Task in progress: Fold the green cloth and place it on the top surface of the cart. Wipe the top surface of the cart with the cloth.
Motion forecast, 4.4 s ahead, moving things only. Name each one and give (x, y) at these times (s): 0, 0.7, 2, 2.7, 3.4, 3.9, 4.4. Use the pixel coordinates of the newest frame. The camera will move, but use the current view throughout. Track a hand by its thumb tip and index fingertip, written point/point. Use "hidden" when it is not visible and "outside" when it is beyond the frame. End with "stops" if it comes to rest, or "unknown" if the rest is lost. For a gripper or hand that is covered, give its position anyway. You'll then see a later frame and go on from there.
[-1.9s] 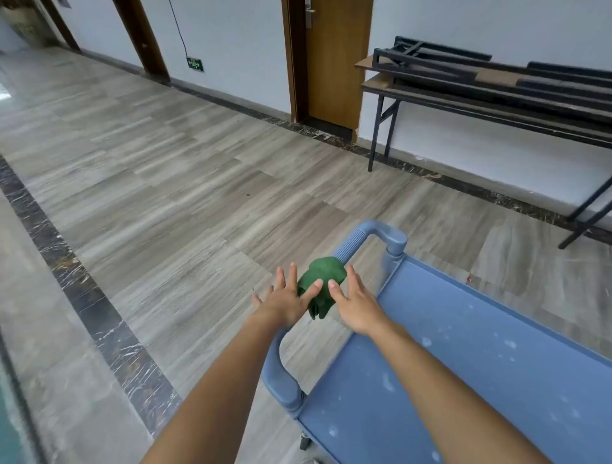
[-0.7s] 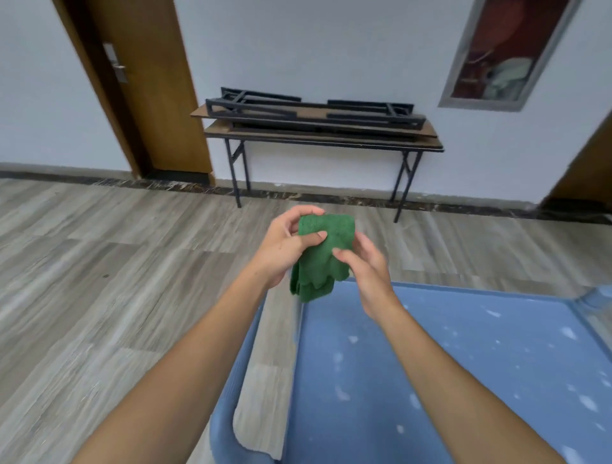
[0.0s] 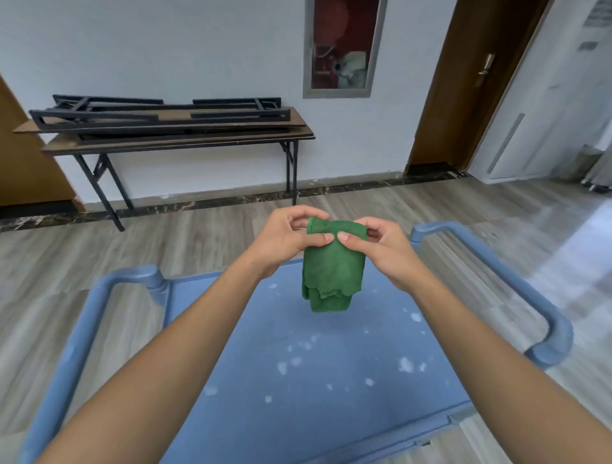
green cloth: (333, 265) (461, 282) (452, 350) (423, 296) (405, 273) (448, 344) (398, 275)
left hand: (331, 239)/(327, 221) (451, 270)/(445, 258) (419, 369)/(393, 351) (421, 375)/(394, 350) (416, 369)/(387, 348) (415, 370)/(385, 348) (406, 361)/(376, 346)
right hand: (339, 235)/(343, 235) (466, 264)/(458, 262) (447, 370)/(444, 342) (413, 298)/(412, 280) (399, 275)/(396, 261) (450, 362)/(441, 337) (391, 278)/(388, 263)

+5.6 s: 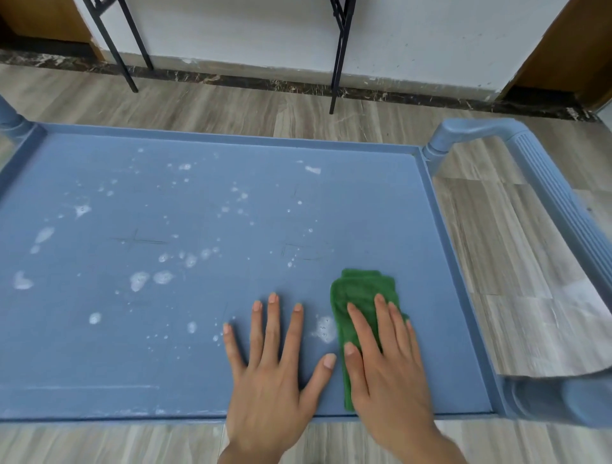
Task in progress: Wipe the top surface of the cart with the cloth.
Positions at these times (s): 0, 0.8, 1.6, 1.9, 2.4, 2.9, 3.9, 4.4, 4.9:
green cloth: (368, 327) (349, 168) (353, 324) (350, 317) (327, 190) (319, 155) (328, 281) (318, 255) (297, 167)
left hand: (327, 355)/(294, 308) (324, 344)/(290, 304) (324, 337)/(290, 293) (298, 326)/(267, 289) (303, 310)/(273, 275) (302, 299)/(268, 266) (273, 125)/(269, 113) (272, 122)/(271, 131) (259, 136)/(264, 130)
right hand: (355, 346)/(356, 308) (339, 165)/(344, 150) (340, 345)/(343, 307) (337, 331)/(341, 293) (317, 191)/(323, 170) (310, 157)/(314, 141) (315, 295)/(323, 276) (308, 262)/(313, 234) (286, 166)/(293, 146)

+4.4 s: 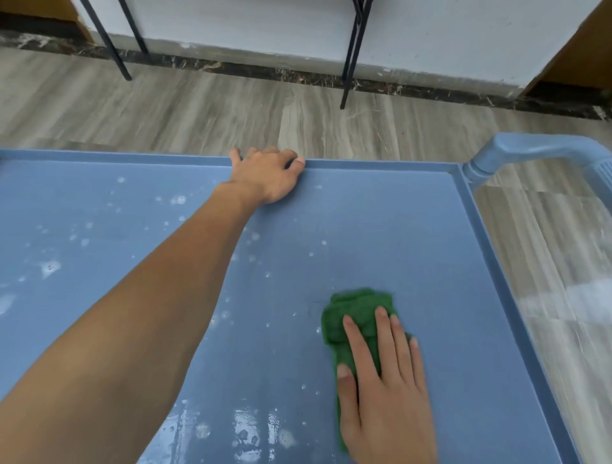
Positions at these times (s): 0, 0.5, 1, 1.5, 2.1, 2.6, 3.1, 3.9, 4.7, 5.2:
green cloth: (363, 352) (327, 214) (330, 323) (325, 411) (282, 210) (282, 327) (286, 406) (245, 198) (287, 337) (285, 453)
left hand: (297, 156)/(293, 162) (281, 177)/(286, 163) (263, 186)/(271, 164) (260, 173)/(258, 176) (227, 205)/(251, 166) (227, 200)/(234, 166) (222, 183)/(219, 154) (201, 179)/(209, 152) (253, 195)/(265, 169) (192, 181)/(203, 163)
right hand: (351, 363)/(355, 318) (315, 215)/(322, 186) (318, 343)/(322, 302) (310, 430)/(314, 377) (267, 210)/(274, 182) (266, 346)/(273, 304) (262, 409)/(277, 364) (228, 199)/(236, 171) (269, 357)/(280, 312) (275, 456)/(288, 418)

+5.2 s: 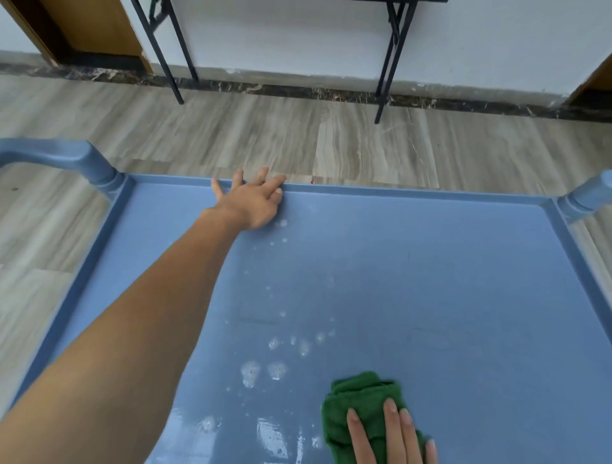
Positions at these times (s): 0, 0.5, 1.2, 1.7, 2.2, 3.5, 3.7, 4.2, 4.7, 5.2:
green cloth: (367, 430) (339, 269) (328, 295) (312, 447) (303, 256) (279, 433) (271, 365) (272, 219) (261, 260) (232, 435)
left hand: (276, 188)/(282, 173) (278, 190)/(283, 174) (277, 199)/(284, 171) (278, 198)/(283, 172) (272, 198)/(282, 173) (250, 201)/(258, 177) (250, 200)/(257, 178) (244, 196)/(250, 178) (220, 199)/(231, 176) (219, 199)/(230, 177)
right hand: (356, 433)/(369, 399) (322, 272)/(333, 241) (310, 308)/(322, 274) (297, 463)/(311, 414) (286, 261)/(297, 230) (266, 439)/(283, 399) (255, 373)/(270, 330) (257, 218)/(266, 195) (245, 271)/(258, 243) (205, 451)/(238, 412)

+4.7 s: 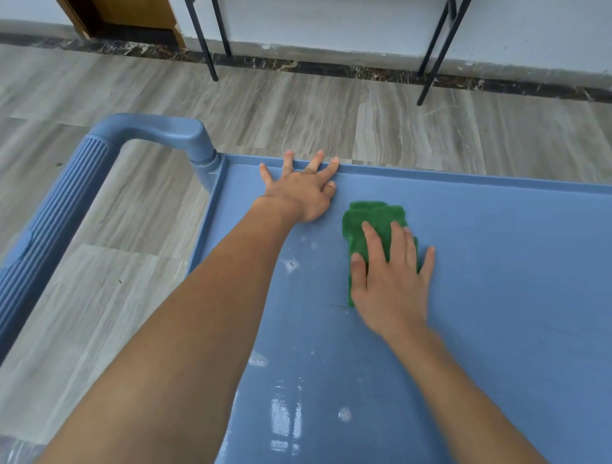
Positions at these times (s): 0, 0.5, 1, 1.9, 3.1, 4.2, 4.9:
green cloth: (377, 247) (367, 424) (353, 270) (330, 305) (314, 202) (277, 370) (277, 198)
left hand: (328, 181)/(334, 157) (328, 181)/(334, 158) (330, 177)/(333, 158) (283, 176)/(289, 154) (273, 181)/(278, 154) (267, 174)/(279, 159) (216, 203)/(212, 171)
right hand: (362, 258)/(369, 229) (346, 438)/(364, 401) (335, 276)/(348, 244) (314, 323)/(327, 284) (298, 201)/(310, 175) (263, 374)/(279, 331) (261, 196)/(274, 171)

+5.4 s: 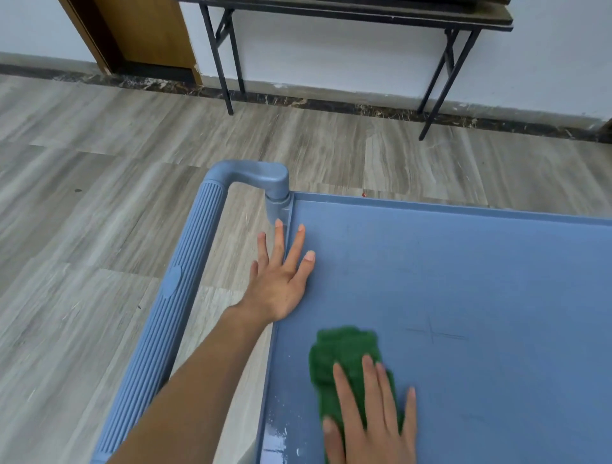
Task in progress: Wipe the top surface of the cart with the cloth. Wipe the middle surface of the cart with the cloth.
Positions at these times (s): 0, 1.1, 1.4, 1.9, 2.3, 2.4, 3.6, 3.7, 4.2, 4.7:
green cloth: (349, 387) (330, 218) (313, 281) (289, 442) outside outside outside outside outside outside
left hand: (311, 255)/(301, 226) (236, 321)/(226, 263) (239, 317)/(227, 259) (257, 353)/(239, 307) outside/(234, 449) outside/(231, 453) outside outside outside outside/(500, 422)
right hand: (335, 413)/(342, 370) (319, 217)/(330, 198) (295, 294)/(303, 264) outside/(276, 441) outside/(279, 461) outside outside outside outside (597, 460)/(577, 440)

